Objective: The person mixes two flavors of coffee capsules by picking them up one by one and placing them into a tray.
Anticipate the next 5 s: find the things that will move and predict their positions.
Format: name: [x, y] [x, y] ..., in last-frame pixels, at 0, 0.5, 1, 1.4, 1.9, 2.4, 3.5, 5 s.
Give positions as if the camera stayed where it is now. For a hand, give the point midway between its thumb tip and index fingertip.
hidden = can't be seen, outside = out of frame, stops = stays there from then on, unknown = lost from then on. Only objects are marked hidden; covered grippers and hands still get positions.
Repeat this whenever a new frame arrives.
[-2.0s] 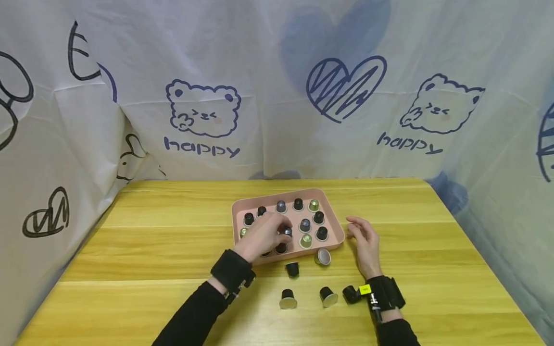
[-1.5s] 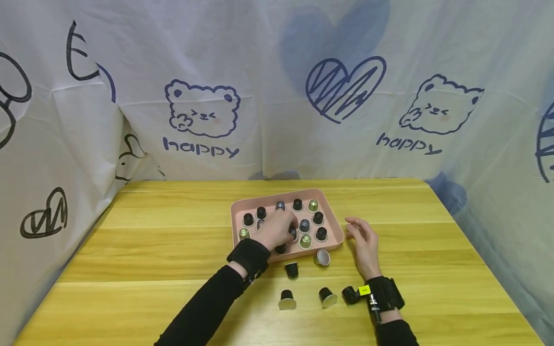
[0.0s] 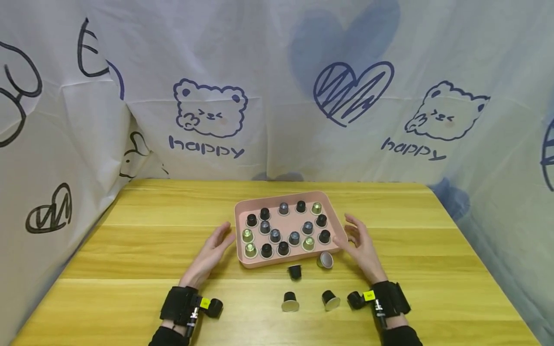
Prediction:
green coffee capsule: [325, 259] [325, 259] [324, 262] [328, 260] [333, 258] [339, 258] [352, 251] [367, 246]
right hand: [336, 223] [330, 229] [329, 230] [330, 231] [333, 232] [335, 234] [341, 232] [358, 234]

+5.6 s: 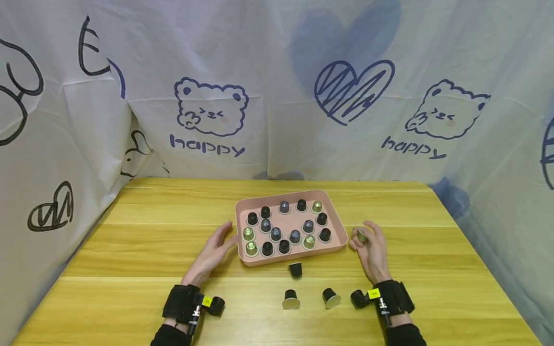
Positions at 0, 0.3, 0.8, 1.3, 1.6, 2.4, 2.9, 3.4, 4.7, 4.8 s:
green coffee capsule: [361, 235] [357, 230] [355, 228] [337, 199] [316, 201] [306, 215] stops
right hand: [357, 222] [354, 218] [352, 214] [328, 196] [307, 201] [302, 210] [320, 204] [349, 215] [349, 221] [348, 221]

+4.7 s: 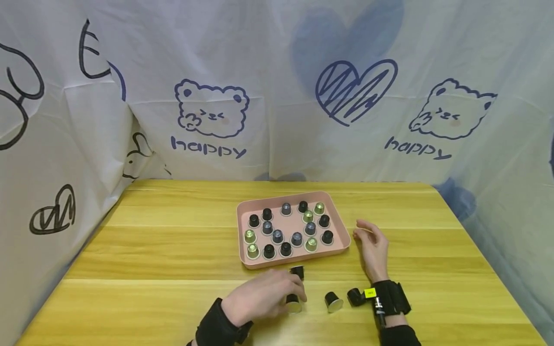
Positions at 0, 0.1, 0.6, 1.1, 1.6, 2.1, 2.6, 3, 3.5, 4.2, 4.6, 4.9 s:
black coffee capsule: [293, 303] [293, 303] [294, 304] [290, 303] [285, 303] [286, 302] [281, 276] [270, 244] [275, 209] [281, 213] [283, 218] [280, 220]
left hand: [294, 298] [293, 299] [293, 302] [292, 301] [287, 298] [290, 297] [294, 277] [286, 245] [280, 200] [284, 214] stops

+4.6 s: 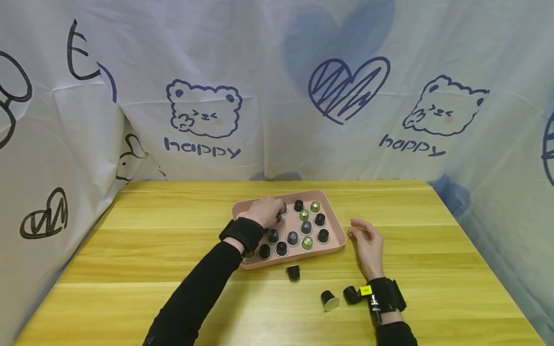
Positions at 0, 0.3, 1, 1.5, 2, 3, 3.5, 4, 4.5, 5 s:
left hand: [275, 213] [277, 210] [235, 224] [237, 231] stops
right hand: [346, 221] [346, 221] [346, 222] [343, 230] [336, 243] [325, 273] [324, 283] [322, 290] [319, 296] [322, 288]

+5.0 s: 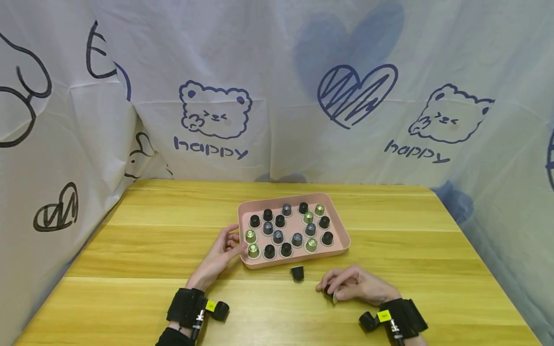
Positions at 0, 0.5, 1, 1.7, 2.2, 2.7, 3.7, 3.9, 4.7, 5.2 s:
black coffee capsule: [331, 294] [334, 282] [348, 278] [354, 266] [344, 229] [310, 204] [295, 217] stops
right hand: [326, 289] [325, 273] [331, 261] [348, 247] [333, 215] [297, 203] [290, 211] [293, 206] [326, 232] [316, 247]

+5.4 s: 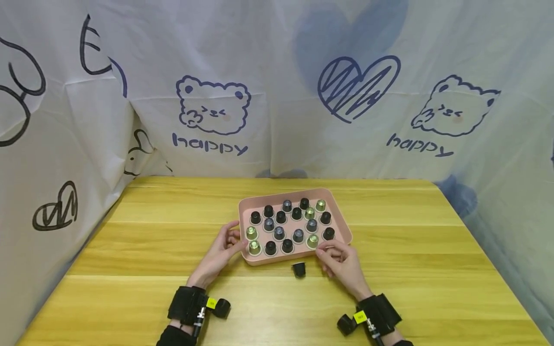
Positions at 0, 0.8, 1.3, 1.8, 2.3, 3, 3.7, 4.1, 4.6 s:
black coffee capsule: [299, 270] [299, 270] [299, 270] [299, 270] [299, 269] [303, 269] [306, 268] [311, 266] [319, 262]
right hand: [312, 248] [303, 260] [301, 262] [296, 263] [292, 266] [297, 267] [301, 264] [304, 261] [308, 255]

